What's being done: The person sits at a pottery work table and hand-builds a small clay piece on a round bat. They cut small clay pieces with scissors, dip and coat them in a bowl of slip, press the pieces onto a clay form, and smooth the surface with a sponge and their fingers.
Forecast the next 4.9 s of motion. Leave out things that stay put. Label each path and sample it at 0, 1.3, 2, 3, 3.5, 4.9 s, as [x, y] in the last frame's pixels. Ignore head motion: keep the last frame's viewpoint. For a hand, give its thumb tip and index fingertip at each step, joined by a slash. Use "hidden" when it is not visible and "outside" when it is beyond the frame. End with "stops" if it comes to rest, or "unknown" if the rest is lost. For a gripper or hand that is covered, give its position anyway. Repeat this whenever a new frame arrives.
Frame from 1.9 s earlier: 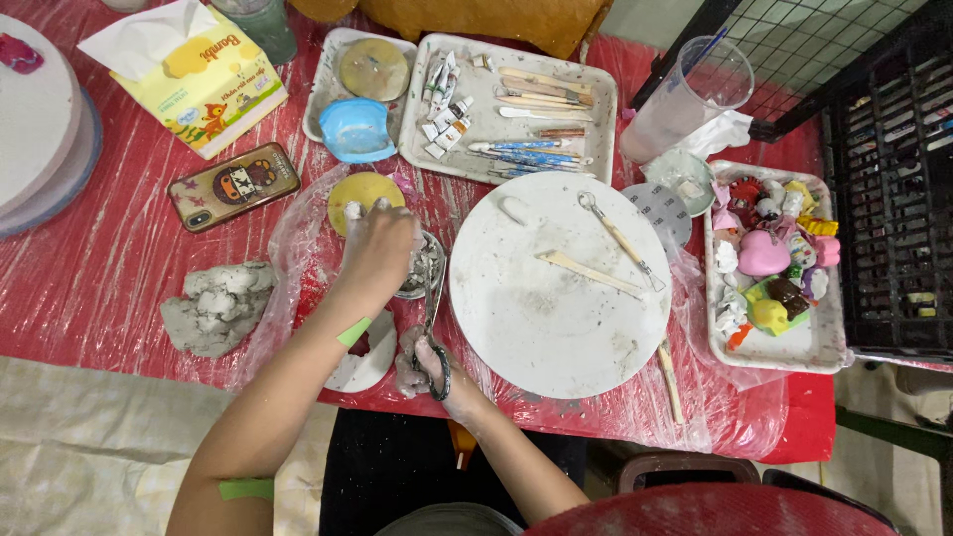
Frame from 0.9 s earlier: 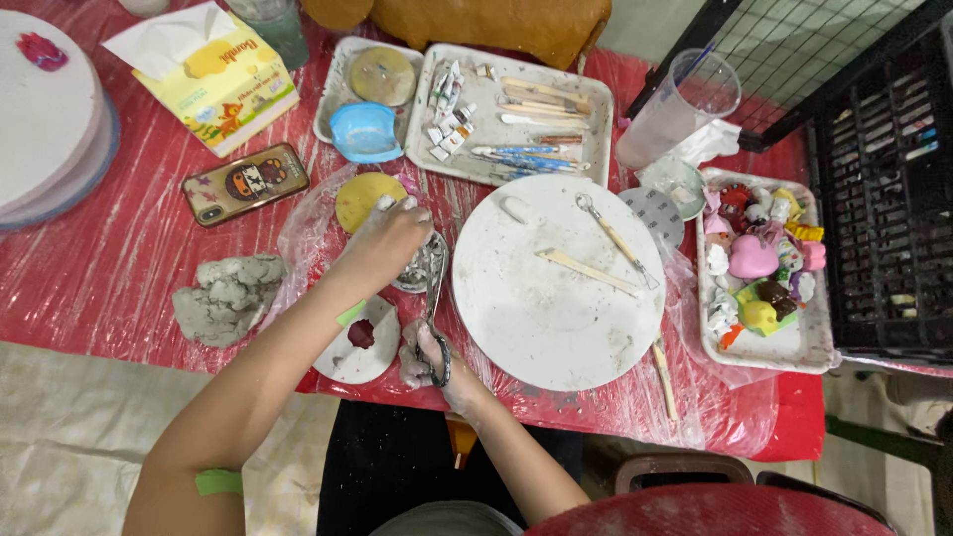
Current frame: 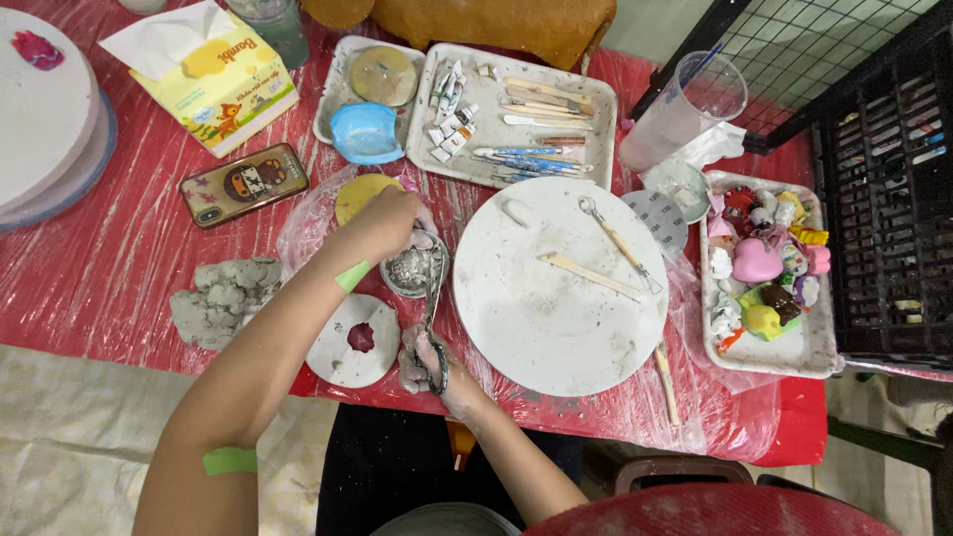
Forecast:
metal scissors with black handles: [433, 325] [438, 318] [430, 327] [409, 316] [405, 313] [416, 303]
small white clay strip: [514, 213] [514, 213] [523, 215] [397, 277] [395, 278] [408, 258]
left hand: [426, 243]/[428, 232] [415, 241]/[416, 228] [510, 213]/[523, 199] [396, 286]/[385, 278] [394, 280]/[391, 274] [408, 250]/[398, 256]
right hand: [416, 333]/[410, 354] [424, 325]/[416, 350] [419, 334]/[412, 353] [405, 311]/[386, 349] [413, 310]/[377, 344] [417, 296]/[396, 332]

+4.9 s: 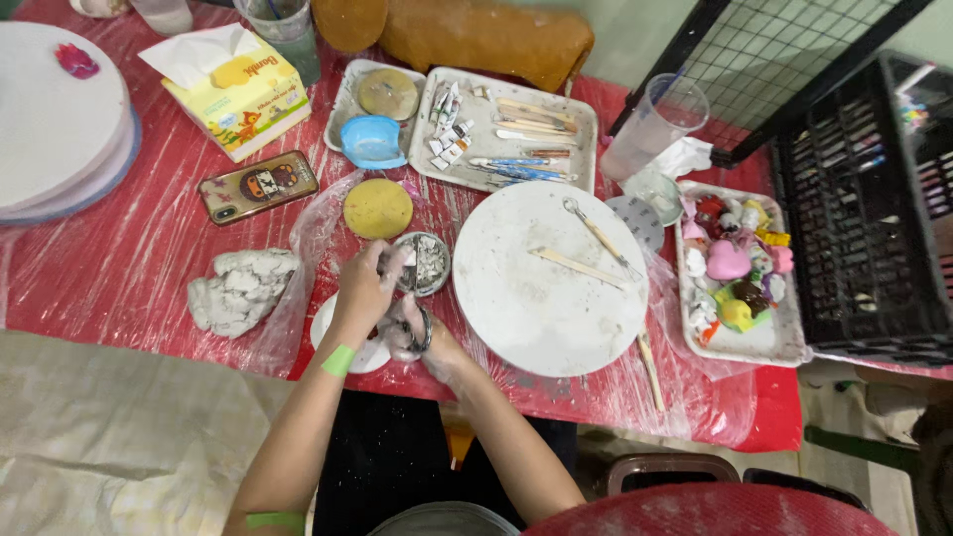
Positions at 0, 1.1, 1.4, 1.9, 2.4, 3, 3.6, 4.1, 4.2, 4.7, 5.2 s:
metal scissors with black handles: [414, 301] [421, 278] [417, 280] [417, 288] [426, 292] [436, 300] [438, 302] [439, 304] [439, 303] [438, 306] [428, 307]
small white clay strip: [407, 258] [412, 246] [404, 251] [407, 250] [401, 231] hidden hidden hidden hidden hidden [394, 246]
left hand: [407, 251]/[396, 258] [411, 242]/[410, 234] [407, 247]/[409, 238] [408, 246]/[408, 241] [404, 237]/[397, 221] [402, 227]/[406, 228] [397, 245]/[405, 227] [394, 249]/[396, 233] [393, 253]/[394, 239] [401, 248]/[403, 233] [388, 247]/[392, 233]
right hand: [415, 292]/[394, 330] [417, 275]/[406, 307] [410, 277]/[399, 309] [403, 291]/[401, 318] [420, 289]/[413, 322] [430, 301]/[411, 318] [427, 303]/[414, 320] [427, 304]/[412, 322] [427, 303]/[412, 321] [425, 305]/[411, 323] [423, 304]/[403, 330]

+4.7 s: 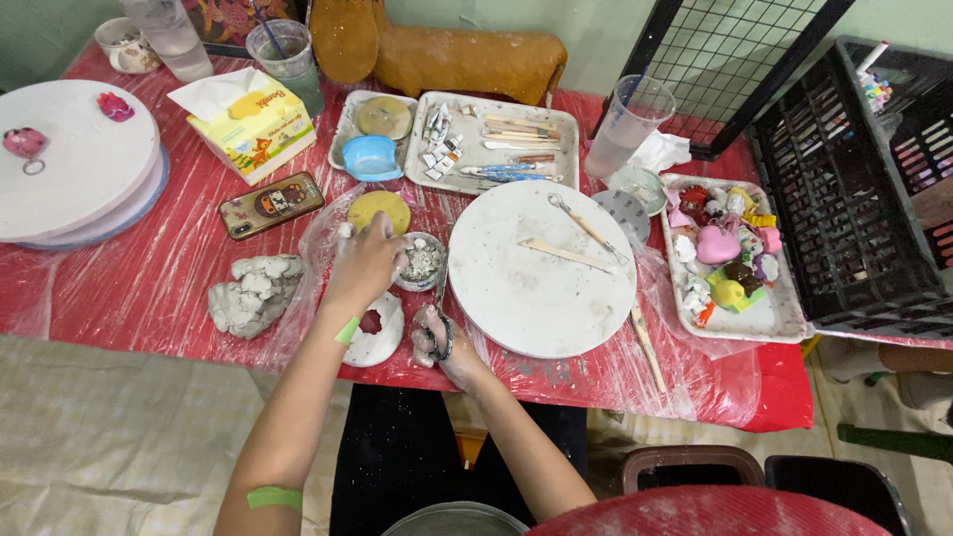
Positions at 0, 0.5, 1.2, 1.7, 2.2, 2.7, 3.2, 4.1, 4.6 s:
metal scissors with black handles: [441, 308] [431, 308] [436, 305] [439, 304] [439, 300] [438, 302] [437, 304] [422, 304] [415, 303]
left hand: [403, 256]/[405, 242] [391, 254]/[393, 241] [416, 269]/[427, 253] [409, 284]/[415, 267] [399, 279]/[405, 264] [402, 274]/[413, 257] [390, 277]/[397, 260] [405, 266]/[409, 252] [401, 267]/[401, 252]
right hand: [428, 307]/[417, 327] [426, 304]/[409, 332] [433, 298]/[412, 328] [439, 298]/[415, 326] [439, 296]/[417, 326] [438, 296]/[416, 326] [437, 300]/[416, 332] [403, 307]/[402, 318] [402, 302]/[407, 333]

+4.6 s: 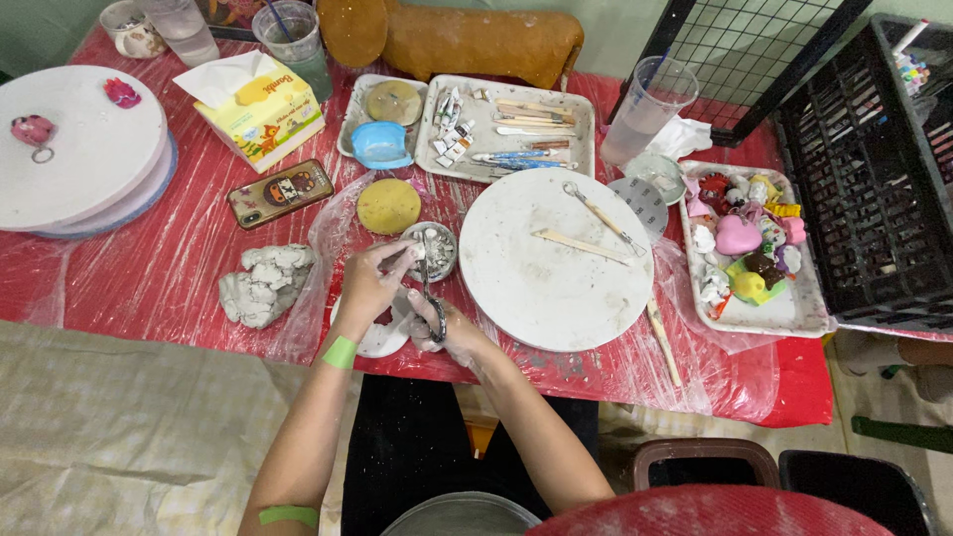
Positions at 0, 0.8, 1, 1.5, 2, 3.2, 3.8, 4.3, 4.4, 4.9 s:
right hand: [413, 292]/[418, 323] [418, 283]/[409, 319] [414, 286]/[410, 320] [419, 282]/[416, 320] [426, 275]/[403, 313] [420, 284]/[398, 318] [401, 293]/[400, 321] [405, 284]/[401, 317] [402, 288]/[401, 320] [421, 282]/[392, 315]

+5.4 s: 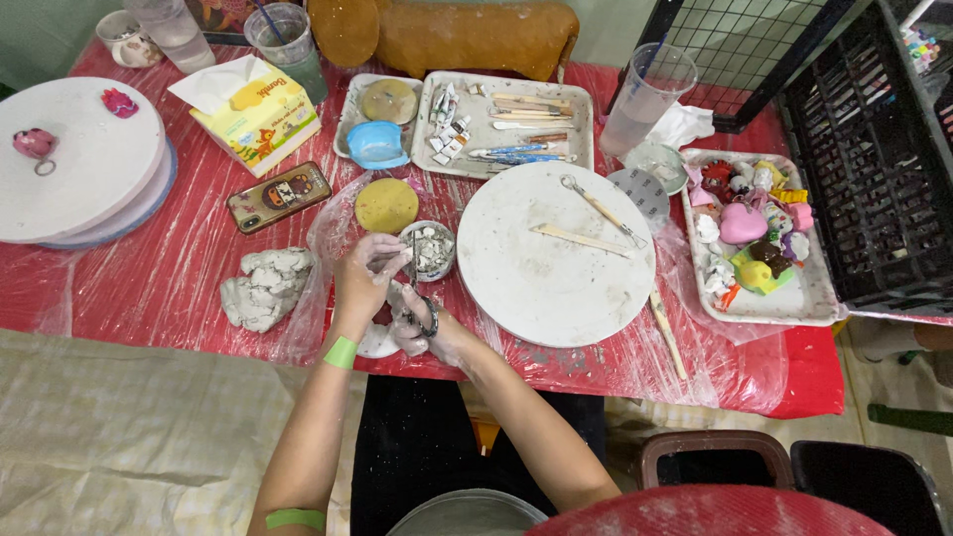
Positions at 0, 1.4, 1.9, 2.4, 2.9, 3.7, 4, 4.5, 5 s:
metal scissors with black handles: [415, 286] [427, 298] [530, 258] [560, 283] [565, 281] [575, 277] stops
left hand: [408, 253]/[399, 237] [399, 244]/[396, 229] [407, 260]/[413, 250] [423, 266]/[421, 254] [443, 274]/[422, 228] [445, 271]/[434, 241] [445, 269]/[433, 246] [441, 264]/[432, 236] [435, 274]/[436, 240]
right hand: [408, 284]/[410, 322] [414, 313]/[411, 325] [548, 313]/[548, 263] [589, 319]/[576, 279] [457, 264]/[436, 231] [461, 260]/[456, 242] [462, 259]/[457, 241] [460, 254]/[458, 241] [464, 266]/[448, 238]

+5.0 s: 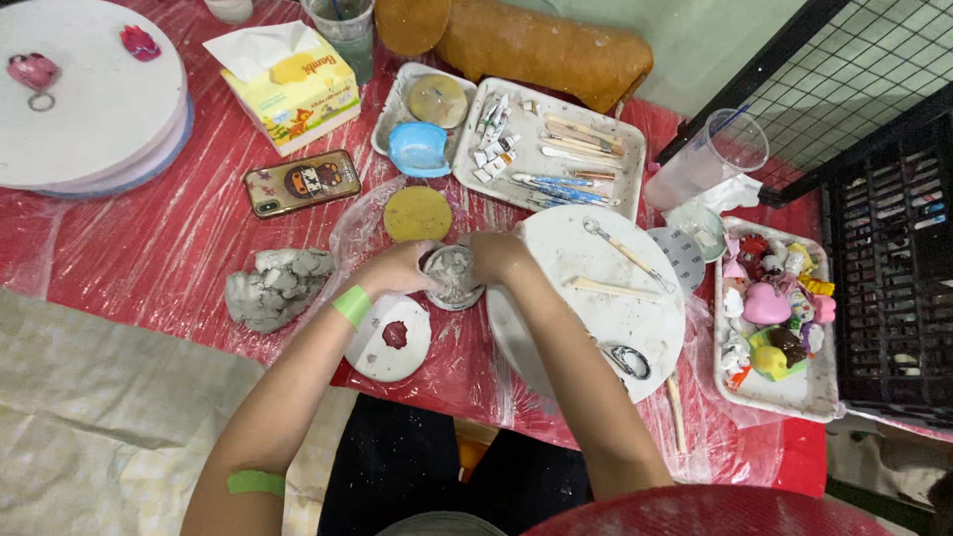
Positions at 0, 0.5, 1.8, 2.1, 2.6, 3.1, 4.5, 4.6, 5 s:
metal scissors with black handles: [610, 353] [610, 353] [610, 353] [610, 353] [610, 353] [610, 353] [678, 414] [667, 400] [673, 380]
white clay disc with a hole: [389, 338] [389, 338] [389, 338] [389, 338] [389, 338] [391, 333] [530, 300] [526, 293] [534, 290]
left hand: [446, 291]/[452, 253] [451, 284]/[454, 253] [455, 265]/[455, 249] [448, 263]/[454, 247] [428, 284]/[414, 249] [399, 382]/[390, 276] [525, 346]/[553, 272] [541, 320]/[556, 279] [559, 299]/[562, 293]
right hand: [474, 283]/[462, 250] [469, 277]/[459, 251] [465, 262]/[463, 247] [470, 257]/[466, 243] [491, 251]/[495, 240] [627, 329]/[629, 323] [660, 443]/[698, 419] [653, 428]/[692, 407] [655, 395]/[680, 382]

